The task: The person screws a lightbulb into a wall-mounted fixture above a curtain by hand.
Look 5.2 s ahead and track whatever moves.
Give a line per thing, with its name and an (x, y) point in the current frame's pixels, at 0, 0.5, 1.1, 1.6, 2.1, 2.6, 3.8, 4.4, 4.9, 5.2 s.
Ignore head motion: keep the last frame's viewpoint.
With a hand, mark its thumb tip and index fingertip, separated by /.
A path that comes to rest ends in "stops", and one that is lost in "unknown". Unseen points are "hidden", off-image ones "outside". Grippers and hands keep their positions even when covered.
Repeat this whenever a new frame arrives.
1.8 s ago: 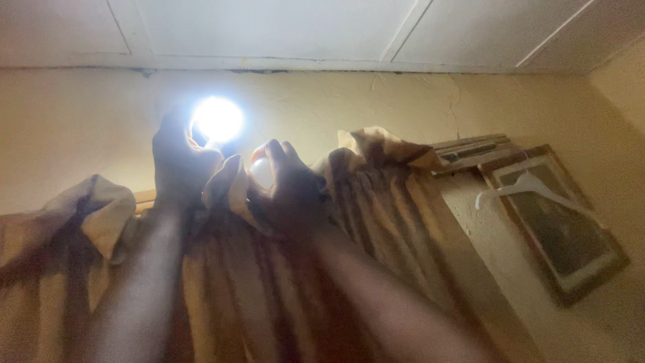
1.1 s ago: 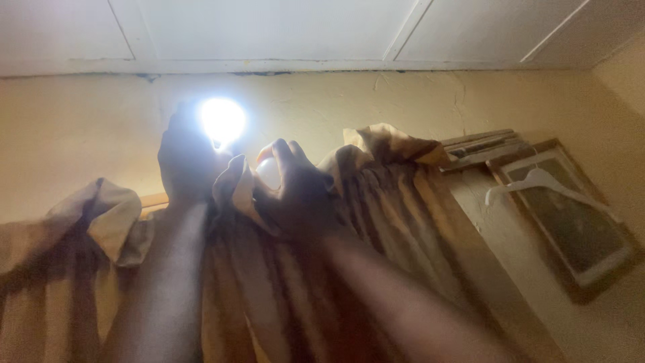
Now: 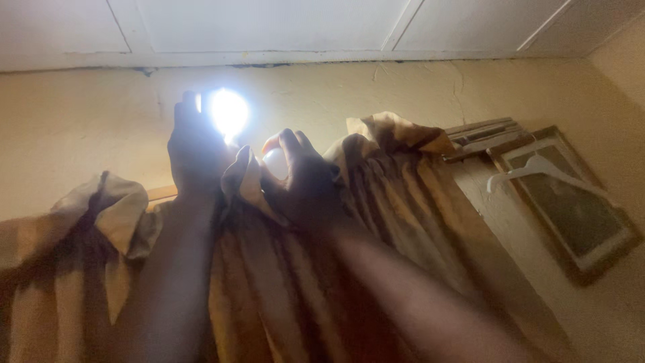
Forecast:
left hand: (228, 120)/(213, 92) (228, 128)/(242, 97) (244, 128)/(234, 112) (234, 127)/(226, 99) (246, 111)/(229, 96) (228, 139)/(244, 122) (238, 121)/(216, 90) (241, 113)/(231, 114) (232, 134)/(242, 104) (253, 103)/(223, 83)

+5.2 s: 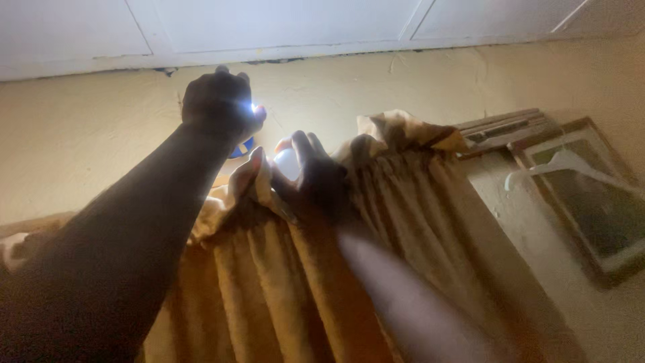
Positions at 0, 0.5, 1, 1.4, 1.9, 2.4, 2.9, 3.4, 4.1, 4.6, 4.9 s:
glowing light bulb: (242, 106) (244, 116) (249, 110) (233, 114) stops
unlit white light bulb: (288, 163) (290, 167) (290, 164) (279, 153) (276, 157) (270, 161) (265, 150) (243, 161) hidden hidden hidden
left hand: (264, 108)/(236, 89) (248, 129)/(250, 107) (250, 146)/(246, 122) (263, 154)/(235, 123) (260, 167)/(265, 146) (258, 163)/(253, 155) (260, 156)/(243, 150) (255, 165)/(245, 137) (257, 164)/(250, 153) (260, 168)/(251, 157) (256, 171)/(251, 163)
right hand: (270, 165)/(285, 152) (268, 165)/(286, 153) (275, 162)/(288, 153) (273, 123)/(289, 139) (259, 118)/(286, 141) (245, 128)/(234, 81) (231, 129)/(220, 110) (209, 121)/(232, 94) (224, 127)/(232, 99) (228, 126)/(219, 88) (231, 125)/(225, 92)

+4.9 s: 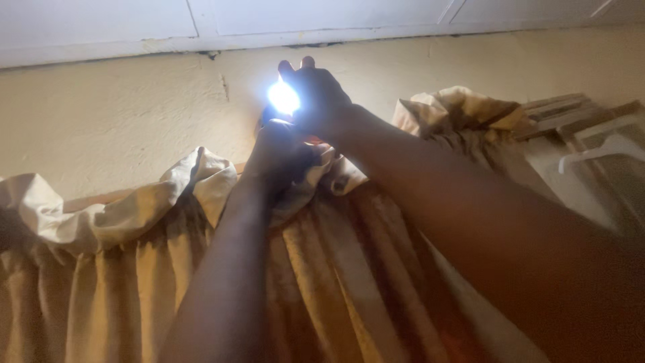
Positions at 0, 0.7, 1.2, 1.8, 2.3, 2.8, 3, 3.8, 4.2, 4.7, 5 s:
glowing light bulb: (289, 97) (291, 97) (293, 93) (293, 87) (288, 92) (296, 85) (295, 85) (293, 85) (292, 85) (294, 89) (287, 89)
left hand: (324, 148)/(316, 141) (331, 144)/(319, 139) (326, 151)/(316, 142) (326, 152)/(313, 145) (328, 147)/(317, 140) (330, 146)/(320, 137) (333, 151)/(323, 136) (326, 150)/(316, 146) (334, 144)/(320, 135) (340, 134)/(324, 112) (332, 132)/(321, 120)
right hand: (287, 106)/(282, 72) (286, 107)/(281, 55) (272, 89)/(292, 71) (286, 105)/(266, 42) (276, 110)/(277, 90) (287, 116)/(273, 88) (289, 113)/(279, 88) (286, 97)/(281, 79) (287, 101)/(284, 90) (287, 107)/(290, 76) (290, 105)/(286, 78)

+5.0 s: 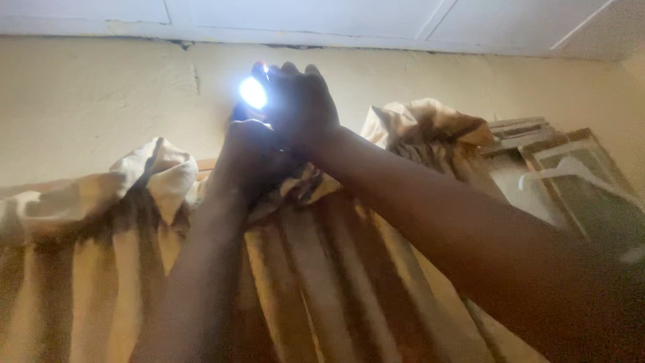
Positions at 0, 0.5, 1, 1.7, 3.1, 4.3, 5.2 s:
left hand: (304, 139)/(293, 126) (309, 152)/(293, 147) (301, 159)/(284, 150) (297, 150)/(289, 143) (261, 135)/(230, 123) (260, 108)/(263, 84) (284, 95)/(269, 71)
right hand: (262, 107)/(259, 79) (280, 133)/(256, 90) (260, 106)/(256, 76) (270, 117)/(281, 98) (267, 149)/(293, 154) (282, 153)/(287, 143) (280, 140)/(296, 154)

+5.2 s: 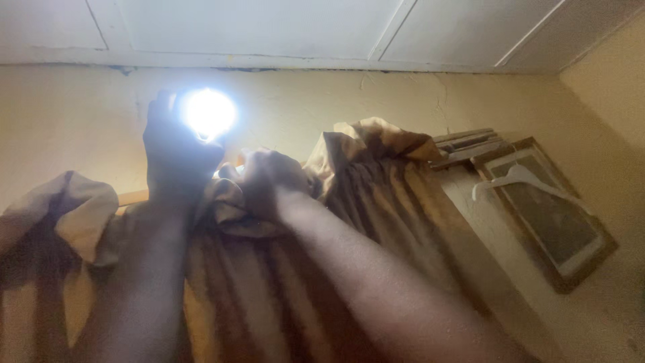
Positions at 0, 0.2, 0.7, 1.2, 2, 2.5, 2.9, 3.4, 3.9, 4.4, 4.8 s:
left hand: (225, 118)/(206, 93) (212, 126)/(203, 100) (236, 110)/(196, 85) (209, 121)/(195, 86) (216, 120)/(194, 96) (212, 133)/(196, 87) (228, 112)/(177, 85) (219, 116)/(189, 97) (232, 126)/(190, 97) (223, 119)/(198, 100) (220, 116)/(191, 107)
right hand: (225, 164)/(247, 177) (227, 167)/(247, 174) (229, 166)/(248, 170) (229, 161)/(245, 168) (228, 163)/(244, 167) (224, 161)/(242, 166) (223, 164)/(242, 161) (226, 163)/(242, 165) (215, 175)/(239, 159) (217, 173)/(241, 162) (223, 172)/(242, 162)

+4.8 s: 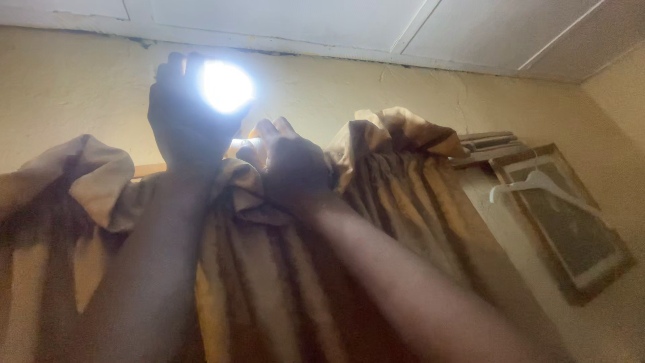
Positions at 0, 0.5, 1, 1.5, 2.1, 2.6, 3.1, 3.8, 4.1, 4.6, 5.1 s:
unlit white light bulb: (251, 149) (253, 146) (253, 148) (256, 148) (250, 148) (256, 148) (255, 151) (276, 137) (281, 137) (279, 136) (273, 130)
left hand: (241, 90)/(212, 76) (236, 92)/(214, 73) (249, 92)/(219, 69) (245, 96)/(214, 77) (244, 95)/(209, 64) (237, 102)/(222, 64) (232, 105)/(220, 65) (242, 96)/(227, 64) (242, 85)/(234, 66) (254, 83)/(220, 40) (228, 89)/(248, 78)
right hand: (241, 148)/(260, 140) (232, 154)/(258, 140) (245, 145)/(259, 135) (243, 146)/(256, 139) (237, 156)/(232, 154) (240, 157)/(235, 147) (240, 146)/(253, 131) (261, 141)/(279, 119) (268, 141)/(284, 118) (270, 144)/(289, 116) (272, 139)/(291, 117)

